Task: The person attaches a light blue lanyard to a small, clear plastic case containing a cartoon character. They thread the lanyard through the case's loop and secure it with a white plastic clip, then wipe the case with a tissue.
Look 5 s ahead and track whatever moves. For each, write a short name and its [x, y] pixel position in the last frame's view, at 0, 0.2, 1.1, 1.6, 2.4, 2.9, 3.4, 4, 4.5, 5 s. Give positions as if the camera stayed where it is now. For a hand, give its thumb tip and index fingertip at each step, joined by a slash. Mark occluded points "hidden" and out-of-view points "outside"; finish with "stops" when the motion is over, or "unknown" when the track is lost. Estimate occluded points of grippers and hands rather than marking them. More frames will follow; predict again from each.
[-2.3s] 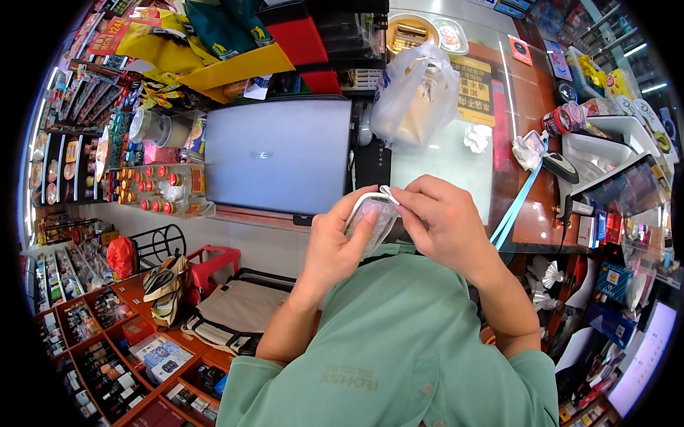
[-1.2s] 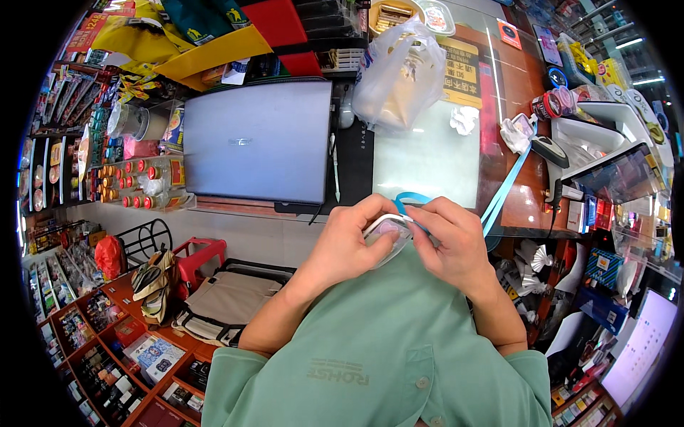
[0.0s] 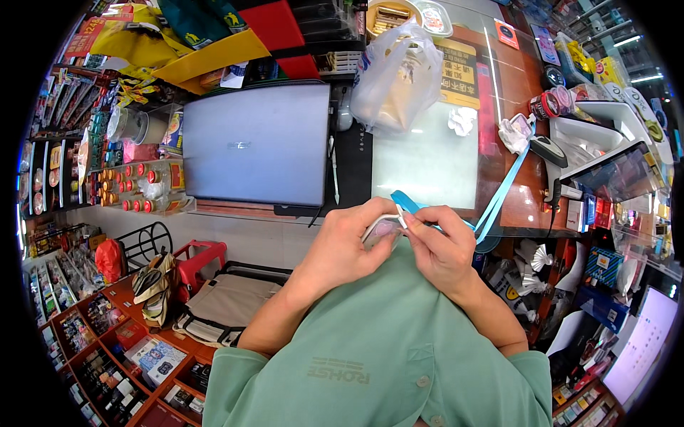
clear white-rimmed cartoon card case: [385, 232] [383, 234] [374, 239] [368, 233] [371, 228] [372, 234] [371, 236] [368, 234] [382, 240] [393, 248]
light blue lanyard with white clip: [404, 203] [405, 205] [392, 216] [389, 210] [394, 232] [396, 232] [394, 232] [394, 232] [418, 240] [424, 232]
left hand: [394, 234]/[397, 212] [393, 238]/[395, 213] [382, 240]/[376, 230] [379, 235]/[372, 219] [383, 222]/[391, 204] [381, 221]/[394, 208] [385, 224]/[396, 210] [388, 225]/[393, 205] [391, 242]/[395, 209] [390, 215]/[403, 213]
right hand: [409, 226]/[410, 215] [409, 226]/[409, 218] [395, 234]/[391, 225] [396, 232]/[390, 222] [401, 223]/[402, 207] [405, 225]/[399, 213] [407, 228]/[400, 219] [406, 229]/[403, 219] [405, 229]/[406, 221] [415, 221]/[414, 212]

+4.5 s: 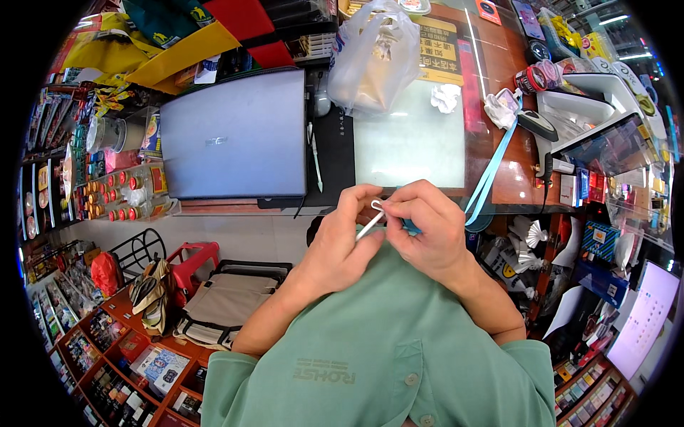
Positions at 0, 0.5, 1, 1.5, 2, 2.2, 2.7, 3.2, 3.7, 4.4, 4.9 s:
clear white-rimmed cartoon card case: [369, 226] [381, 233] [378, 240] [378, 242] [379, 243] [379, 243] [373, 249] [369, 252] [369, 241] [382, 232] [380, 230]
light blue lanyard with white clip: [406, 224] [412, 214] [384, 197] [382, 200] [405, 204] [409, 201] [404, 213] [398, 214] [400, 213] [410, 195] [405, 192]
left hand: [378, 228]/[380, 193] [375, 199]/[389, 197] [377, 200]/[382, 201] [376, 202]/[375, 204] [384, 209]/[388, 205] [385, 212]/[391, 206] [374, 219]/[379, 209] [365, 227]/[372, 219] [369, 249]/[380, 197] [386, 219]/[390, 194] [386, 218]/[390, 193]
right hand: [392, 213]/[392, 205] [402, 204]/[400, 195] [398, 211]/[393, 198] [401, 213]/[400, 206] [402, 224]/[405, 222] [402, 227]/[404, 225] [391, 234]/[393, 234] [384, 242]/[384, 241] [390, 237]/[387, 236] [400, 223]/[399, 219] [398, 219]/[395, 214]

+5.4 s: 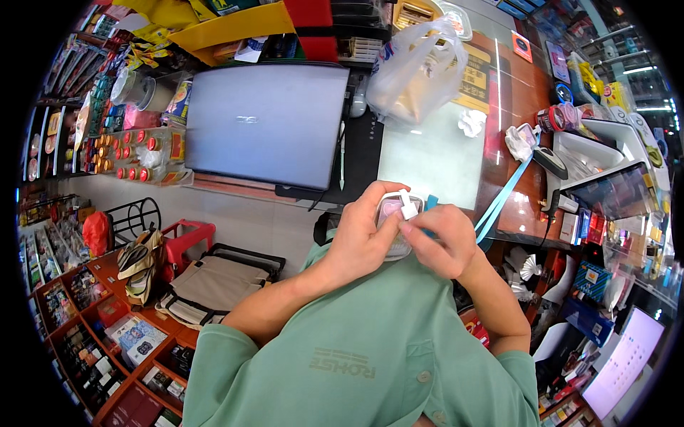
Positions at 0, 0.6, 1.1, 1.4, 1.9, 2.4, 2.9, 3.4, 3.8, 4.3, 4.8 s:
clear white-rimmed cartoon card case: [393, 225] [391, 209] [400, 226] [398, 223] [400, 233] [405, 235] [399, 230] [390, 218] [389, 209] [399, 231] [397, 231]
light blue lanyard with white clip: [430, 207] [415, 216] [411, 201] [407, 201] [413, 207] [424, 216] [412, 218] [389, 214] [386, 212] [410, 201] [448, 195]
left hand: [398, 214]/[407, 195] [394, 202]/[398, 178] [397, 204]/[408, 188] [394, 202]/[405, 187] [398, 211]/[406, 199] [403, 218]/[409, 201] [396, 214]/[406, 198] [381, 209]/[392, 194] [373, 205]/[386, 190] [391, 218]/[395, 209] [397, 219]/[397, 211]
right hand: [416, 233]/[411, 220] [408, 217]/[411, 195] [417, 214]/[418, 197] [415, 216]/[415, 201] [417, 219]/[421, 209] [418, 223]/[431, 212] [412, 226]/[422, 217] [396, 233]/[398, 225] [394, 236]/[399, 222] [415, 215]/[425, 204] [437, 192]/[438, 185]

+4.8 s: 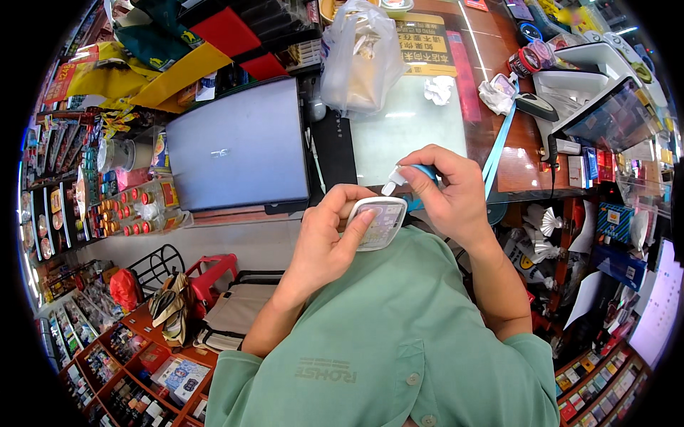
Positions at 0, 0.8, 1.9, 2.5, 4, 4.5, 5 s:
clear white-rimmed cartoon card case: [375, 223] [376, 221] [372, 213] [373, 218] [370, 212] [375, 208] [369, 199]
light blue lanyard with white clip: [418, 173] [412, 173] [416, 162] [416, 163] [439, 192] stops
left hand: [372, 211]/[371, 202] [371, 203]/[375, 197] [367, 193]/[372, 178] [373, 195]/[379, 179] [359, 182]/[359, 177] [364, 189]/[363, 174] [351, 178]/[350, 169]
right hand: [406, 173]/[405, 166] [385, 172]/[395, 172] [398, 163]/[393, 158] [395, 161]/[390, 163] [423, 156]/[408, 157] [429, 159]/[414, 159] [424, 164]/[415, 164]

